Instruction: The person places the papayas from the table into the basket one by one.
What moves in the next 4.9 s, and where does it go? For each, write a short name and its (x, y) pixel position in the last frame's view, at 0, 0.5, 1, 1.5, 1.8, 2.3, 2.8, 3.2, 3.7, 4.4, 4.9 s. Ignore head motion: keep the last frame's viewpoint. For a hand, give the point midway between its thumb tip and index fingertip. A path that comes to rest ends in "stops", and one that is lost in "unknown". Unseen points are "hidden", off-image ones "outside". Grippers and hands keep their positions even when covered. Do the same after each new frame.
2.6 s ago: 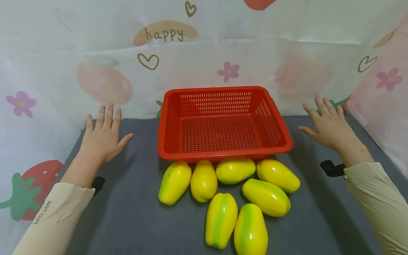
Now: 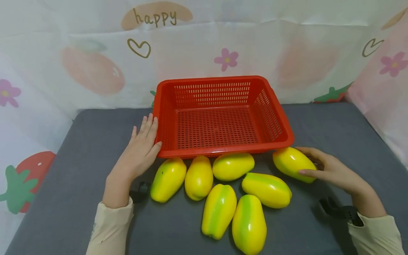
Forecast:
yellow papaya: (295, 164) (300, 162) (307, 159) (311, 157) (314, 155) (315, 154) (314, 154) (314, 152) (316, 148) (313, 134) (290, 125)
right hand: (287, 157) (293, 155) (299, 152) (303, 150) (306, 149) (308, 147) (306, 148) (307, 146) (309, 141) (306, 130) (285, 122)

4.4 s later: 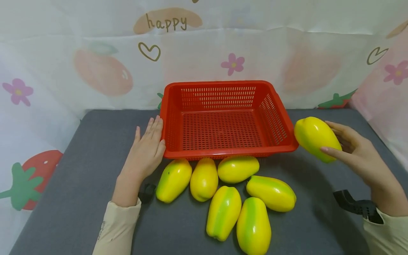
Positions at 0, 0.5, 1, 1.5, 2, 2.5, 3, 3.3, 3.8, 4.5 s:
yellow papaya: (317, 139) (295, 129) (273, 127) (264, 125) (258, 127) (257, 134) (252, 135) (255, 138) stops
right hand: (311, 134) (290, 126) (269, 123) (259, 121) (253, 124) (247, 130) (243, 131) (244, 130) (246, 131) (251, 126)

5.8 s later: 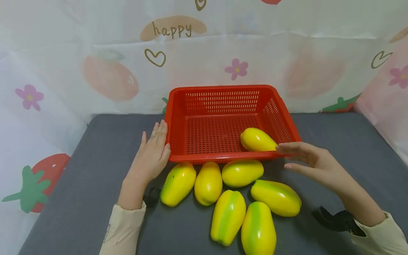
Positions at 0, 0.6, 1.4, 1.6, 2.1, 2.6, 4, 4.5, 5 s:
yellow papaya with green stripe: (276, 198) (276, 198) (276, 198) (276, 198) (276, 198) (275, 197) (277, 194) (282, 188) (285, 183)
right hand: (275, 155) (284, 173) (276, 178) (274, 181) (269, 188) (267, 189) (273, 189) (278, 180) (284, 176)

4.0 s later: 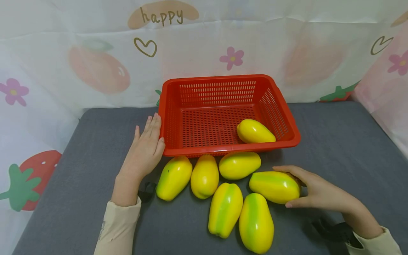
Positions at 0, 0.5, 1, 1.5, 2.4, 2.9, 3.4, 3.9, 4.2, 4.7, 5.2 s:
yellow papaya with green stripe: (275, 187) (280, 180) (283, 176) (285, 165) (272, 136) (257, 123) (244, 115) (234, 113) (228, 117) (229, 130) (230, 130)
right hand: (271, 181) (275, 173) (282, 168) (283, 159) (272, 129) (255, 115) (239, 105) (226, 104) (219, 107) (218, 120) (220, 121)

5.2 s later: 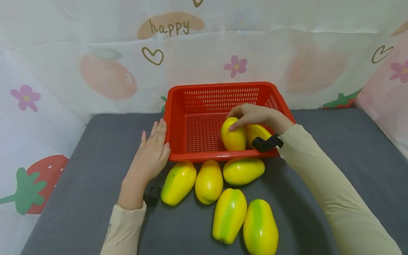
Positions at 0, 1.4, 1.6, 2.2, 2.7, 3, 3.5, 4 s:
right hand: (224, 126) (224, 123) (225, 123) (237, 131) (244, 147) (250, 163) (254, 187) (255, 200)

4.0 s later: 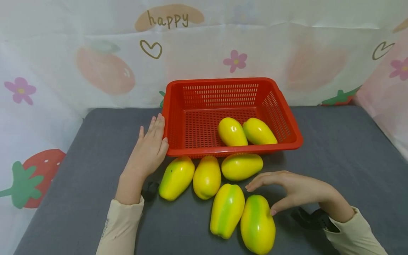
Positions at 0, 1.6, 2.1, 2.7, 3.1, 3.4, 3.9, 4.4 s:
large yellow papaya with green stripe: (258, 225) (263, 230) (268, 228) (264, 217) (263, 212) (260, 205) (255, 183) (246, 159)
right hand: (253, 196) (257, 216) (263, 215) (261, 205) (260, 200) (258, 193) (254, 174) (246, 152)

